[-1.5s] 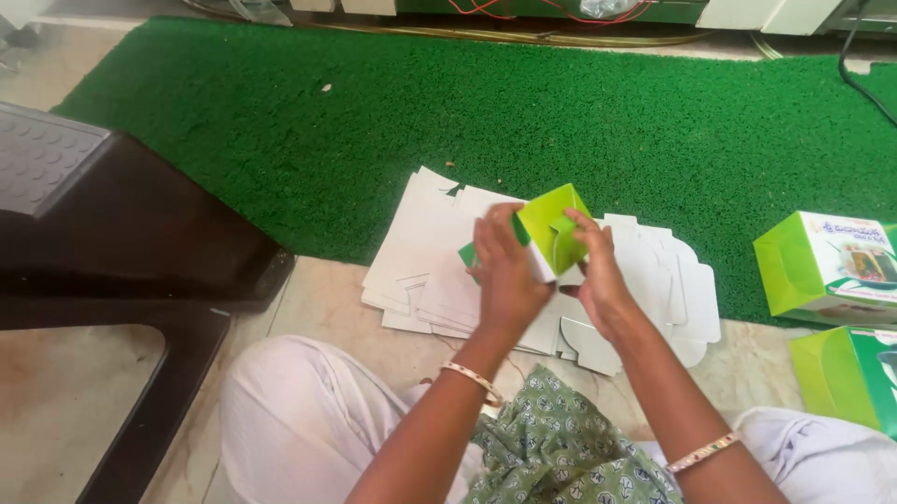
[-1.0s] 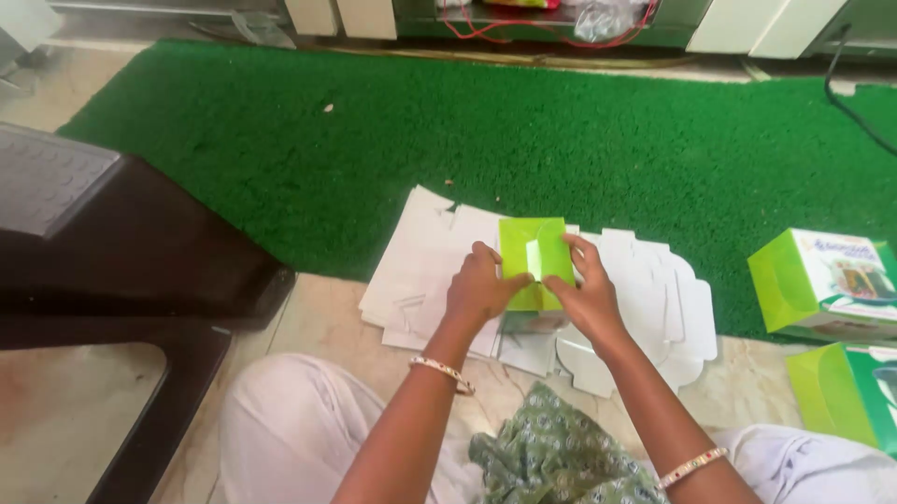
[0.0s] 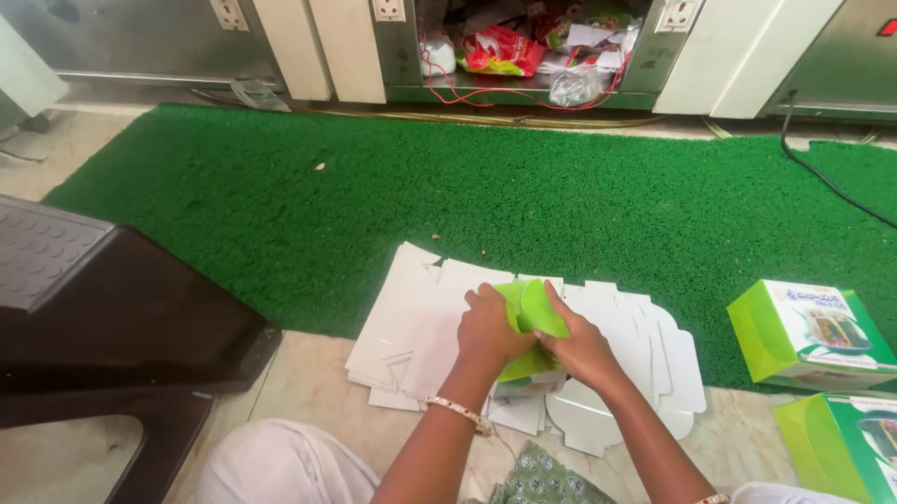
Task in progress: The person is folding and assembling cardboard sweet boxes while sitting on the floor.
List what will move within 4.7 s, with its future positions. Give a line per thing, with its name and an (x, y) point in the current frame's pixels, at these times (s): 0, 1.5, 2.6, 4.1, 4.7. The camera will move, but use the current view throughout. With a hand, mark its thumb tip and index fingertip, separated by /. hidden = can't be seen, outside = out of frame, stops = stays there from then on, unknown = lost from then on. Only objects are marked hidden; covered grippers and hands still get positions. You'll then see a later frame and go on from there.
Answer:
green and white printed sweet box: (527, 332) (535, 335) (514, 358) (566, 366) (564, 361)
left hand: (537, 341)/(495, 301) (507, 313)/(480, 284) (501, 316)/(471, 302) (530, 365)/(522, 321) (542, 394)/(515, 328)
right hand: (536, 336)/(548, 283) (563, 334)/(588, 283) (524, 370)/(506, 333) (599, 344)/(600, 334) (543, 363)/(602, 317)

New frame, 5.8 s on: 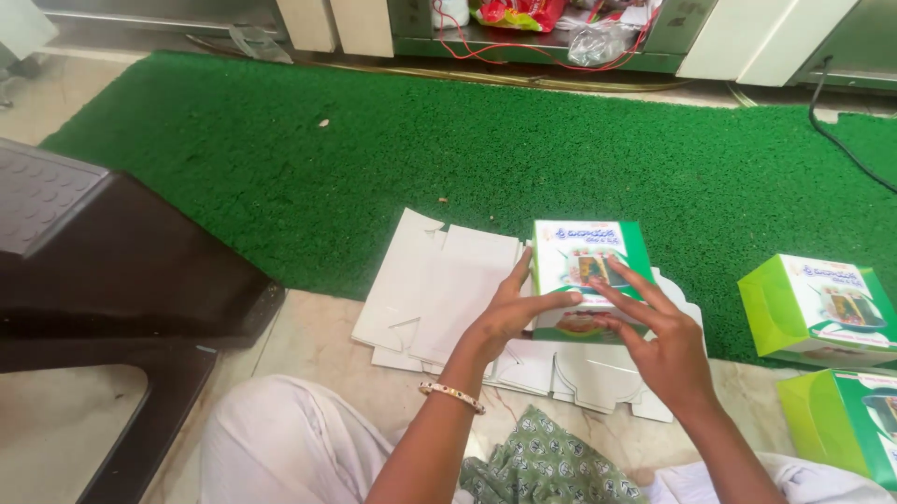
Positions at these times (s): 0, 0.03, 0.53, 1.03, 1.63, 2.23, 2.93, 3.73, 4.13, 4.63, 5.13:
white and lime-green cardboard box blank: (498, 291) (498, 291) (498, 291) (501, 299) (487, 296) (492, 287) (529, 325) (557, 345) (541, 342) (546, 346) (537, 333)
left hand: (574, 303)/(526, 251) (576, 302)/(528, 250) (468, 344)/(410, 296) (380, 312)/(355, 302) (352, 270)/(345, 268) (428, 177)/(419, 178) (490, 201)/(489, 189) (578, 309)/(561, 228) (506, 208)/(498, 220) (532, 239)/(529, 240) (493, 219)/(489, 226)

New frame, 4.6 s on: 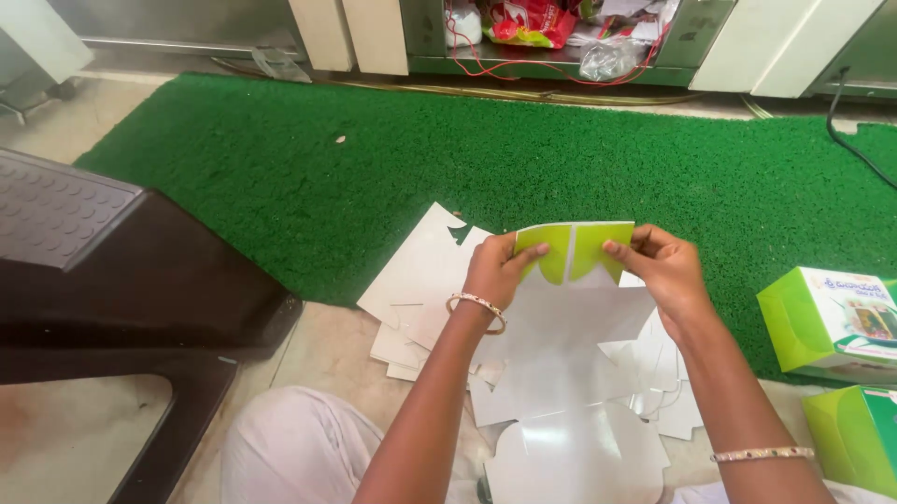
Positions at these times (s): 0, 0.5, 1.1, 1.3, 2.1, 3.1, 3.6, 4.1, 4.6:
white and lime-green cardboard box blank: (568, 357) (559, 348) (563, 350) (559, 354) (551, 354) (552, 351) (539, 347) (545, 350) (583, 307)
left hand: (550, 252)/(546, 252) (510, 233)/(507, 239) (543, 269)/(503, 241) (497, 306)/(482, 275) (513, 297)/(499, 303) (522, 281)/(515, 293) (483, 288)/(474, 281) (491, 286)/(488, 282) (479, 292)/(475, 304)
right hand: (610, 245)/(616, 244) (671, 280)/(628, 294) (623, 302)/(636, 296) (625, 305)/(631, 299) (585, 306)/(607, 283) (567, 302)/(574, 292) (626, 345)/(613, 350) (579, 388)/(593, 357) (595, 331)/(594, 332)

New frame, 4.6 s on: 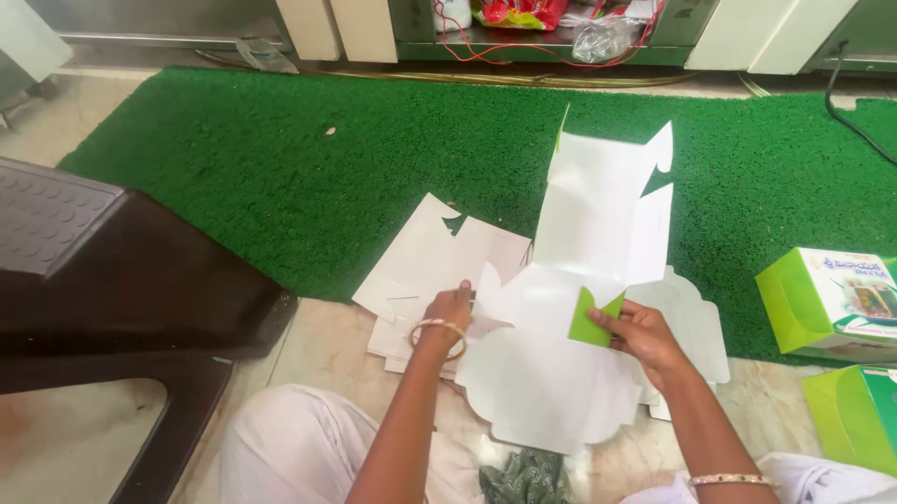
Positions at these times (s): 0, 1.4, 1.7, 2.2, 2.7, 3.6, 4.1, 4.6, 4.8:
white and lime-green cardboard box blank: (577, 291) (506, 267) (502, 259) (511, 235) (539, 251) (548, 307) (525, 298) (505, 293) (508, 294)
left hand: (473, 279)/(469, 291) (495, 310)/(493, 313) (483, 288)/(480, 286) (493, 277)/(493, 277) (522, 284)/(522, 282) (483, 360)/(509, 357) (526, 356)/(523, 350) (485, 299)/(491, 319) (494, 308)/(498, 325)
right hand: (589, 315)/(589, 316) (600, 299)/(583, 311) (613, 336)/(604, 327) (650, 315)/(594, 325) (568, 351)/(566, 355) (577, 342)/(570, 335) (557, 336)/(562, 322) (544, 411)/(540, 380) (543, 408)/(533, 391)

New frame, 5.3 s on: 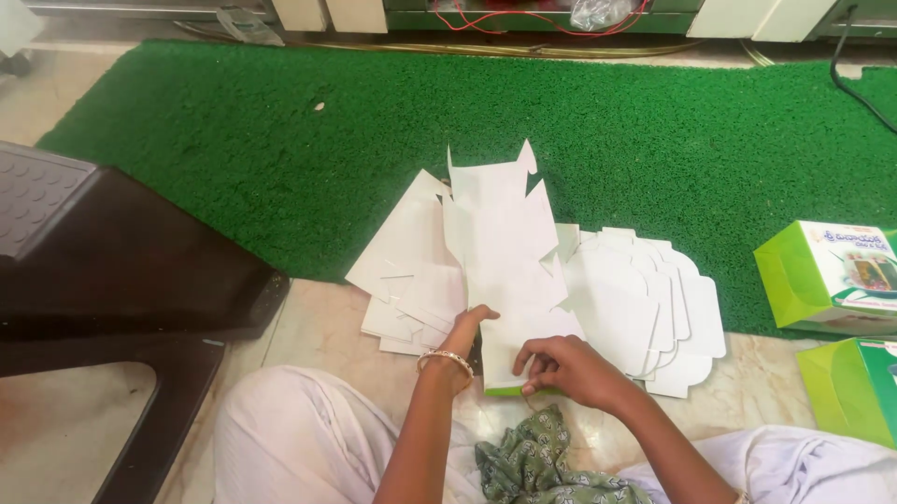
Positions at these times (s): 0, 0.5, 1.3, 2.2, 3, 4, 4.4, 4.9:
white and lime-green cardboard box blank: (507, 277) (512, 312) (505, 307) (507, 295) (516, 302) (516, 316) (510, 319) (519, 257)
left hand: (494, 310)/(496, 321) (485, 361)/(484, 353) (526, 325)/(523, 307) (525, 284)/(507, 253) (516, 256)/(502, 247) (538, 300)/(530, 284) (543, 290)/(531, 282) (539, 223)/(526, 218)
right hand: (526, 387)/(524, 380) (562, 327)/(579, 300) (551, 334)/(555, 309) (542, 304)/(537, 294) (562, 309)/(552, 285) (570, 345)/(553, 330) (568, 328)/(552, 295) (561, 252)/(547, 232)

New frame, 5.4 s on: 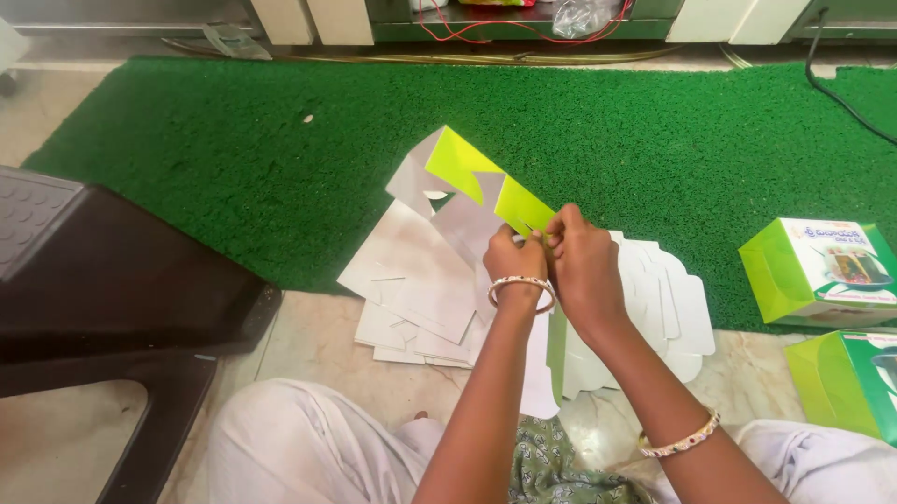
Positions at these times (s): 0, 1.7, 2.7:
white and lime-green cardboard box blank: (498, 252) (539, 284) (532, 287)
left hand: (534, 233)/(525, 232) (517, 321)/(520, 303) (535, 286)/(524, 277)
right hand: (543, 239)/(547, 234) (626, 244)/(612, 252) (579, 258)/(583, 218)

